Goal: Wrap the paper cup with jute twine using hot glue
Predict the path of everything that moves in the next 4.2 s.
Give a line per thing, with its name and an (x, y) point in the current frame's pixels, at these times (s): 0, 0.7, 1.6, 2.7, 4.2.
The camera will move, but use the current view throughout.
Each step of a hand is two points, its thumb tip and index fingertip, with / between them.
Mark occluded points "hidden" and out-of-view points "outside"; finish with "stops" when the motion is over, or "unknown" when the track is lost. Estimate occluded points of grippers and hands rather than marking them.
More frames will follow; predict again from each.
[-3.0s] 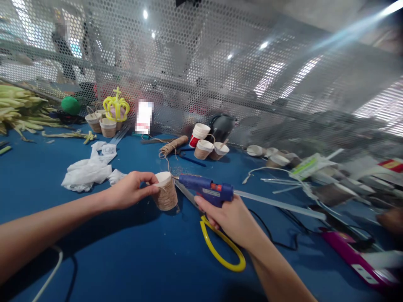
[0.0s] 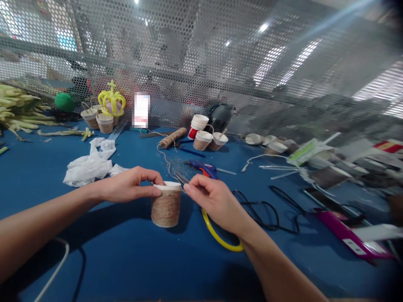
twine-wrapped paper cup: (166, 205) (165, 202) (168, 213) (166, 196) (165, 179)
jute twine strand: (178, 187) (179, 191) (183, 186) (172, 186) (172, 196)
left hand: (161, 192)/(162, 195) (161, 190)/(161, 193) (160, 195)/(160, 197) (172, 192)/(168, 187) (161, 175)/(158, 179)
right hand: (185, 185)/(194, 197) (186, 187)/(195, 201) (186, 186)/(191, 189) (173, 183)/(175, 192) (190, 180)/(189, 191)

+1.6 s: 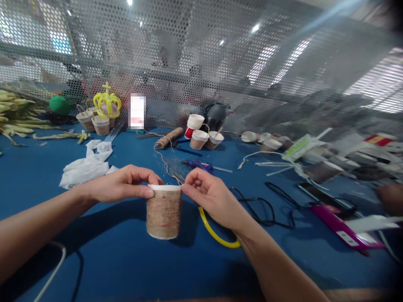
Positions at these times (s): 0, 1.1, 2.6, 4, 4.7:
twine-wrapped paper cup: (164, 212) (162, 196) (161, 179) stops
blue hot glue gun: (201, 167) (201, 167) (201, 167) (200, 184) (201, 183)
jute twine strand: (178, 185) (168, 185) (168, 195) (166, 197) (165, 197)
left hand: (156, 194)/(156, 196) (169, 192)/(165, 187) (157, 175)/(155, 179) stops
right hand: (181, 185)/(187, 188) (169, 183)/(171, 191) (186, 179)/(186, 190) (190, 191)/(188, 193) (197, 197)/(188, 192)

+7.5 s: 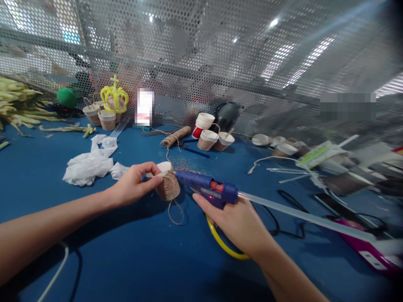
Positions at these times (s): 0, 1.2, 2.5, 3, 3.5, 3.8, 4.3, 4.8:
right hand: (199, 196)/(194, 197) (196, 195)/(194, 198) (197, 195)/(194, 198) (194, 198)/(190, 198) (198, 190)/(198, 193) (199, 188)/(206, 198) (199, 189)/(206, 199) (199, 191)/(206, 203)

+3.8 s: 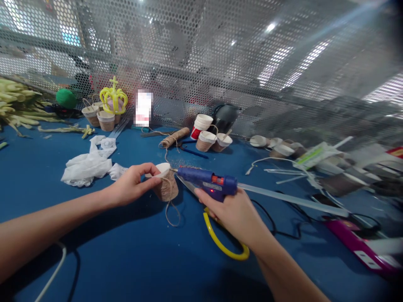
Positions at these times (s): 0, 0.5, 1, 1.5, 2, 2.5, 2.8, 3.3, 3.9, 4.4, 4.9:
twine-wrapped paper cup: (166, 183) (166, 182) (166, 182) (170, 184) (168, 183) (165, 189) (167, 195) (171, 206) (172, 216) (170, 224) (168, 220)
blue hot glue gun: (210, 182) (210, 182) (211, 183) (223, 163) (214, 172) (218, 176) stops
jute twine strand: (169, 202) (169, 203) (169, 202) (168, 204) (166, 204) (173, 187) (177, 189) (182, 191) (183, 191) (182, 196) (178, 199)
left hand: (161, 178)/(158, 181) (162, 178)/(159, 181) (162, 177)/(158, 181) (162, 178)/(159, 180) (161, 177)/(159, 180) (161, 183)/(161, 186) (165, 191)/(164, 193) (168, 196)/(166, 199) (166, 199)/(166, 201) (167, 203)/(163, 202) (169, 214)/(168, 207)
right hand: (197, 188)/(204, 198) (197, 190)/(204, 200) (196, 191)/(203, 203) (215, 166)/(214, 175) (213, 168)/(222, 177) (179, 190)/(176, 194) (186, 186)/(186, 197) (189, 188)/(194, 201) (187, 190)/(188, 192) (185, 196)/(185, 205) (181, 200)/(182, 208)

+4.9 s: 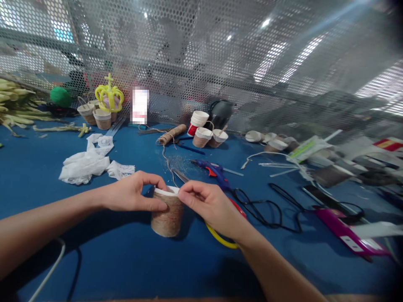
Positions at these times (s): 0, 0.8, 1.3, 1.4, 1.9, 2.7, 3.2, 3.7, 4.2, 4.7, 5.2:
twine-wrapped paper cup: (166, 212) (164, 211) (162, 213) (162, 213) (166, 190) (163, 191) (165, 181) stops
blue hot glue gun: (213, 169) (213, 169) (213, 169) (213, 169) (213, 169) (214, 170) (218, 160) (208, 178) (207, 179) stops
jute twine strand: (175, 193) (172, 194) (170, 198) (170, 198) (173, 187) (173, 201) (177, 196) stops
left hand: (166, 207)/(166, 201) (169, 200)/(166, 203) (167, 206)/(167, 206) (166, 205)/(165, 206) (166, 184)/(163, 190) (159, 191)/(156, 195) (160, 175)/(157, 180) stops
right hand: (178, 193)/(179, 201) (174, 195)/(170, 199) (172, 198)/(169, 206) (172, 199)/(168, 207) (177, 192)/(179, 195) (214, 170)/(215, 168) (206, 168)/(208, 180) (195, 188)/(207, 202) (197, 186)/(197, 192) (194, 187)/(194, 194) (195, 187)/(190, 191)

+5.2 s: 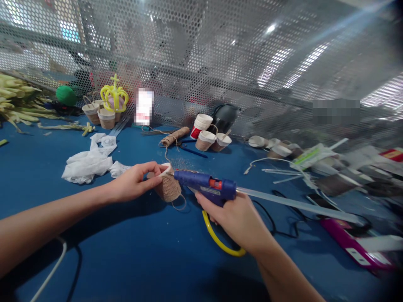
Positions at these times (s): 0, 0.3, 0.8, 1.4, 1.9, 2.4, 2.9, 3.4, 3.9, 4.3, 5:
right hand: (199, 192)/(193, 196) (197, 193)/(199, 204) (196, 193)/(197, 201) (202, 190)/(200, 195) (202, 190)/(201, 197) (202, 190)/(202, 198) (197, 197)/(200, 205) (202, 190)/(207, 202) (202, 191)/(214, 206) (202, 191)/(218, 213) (202, 191)/(218, 212)

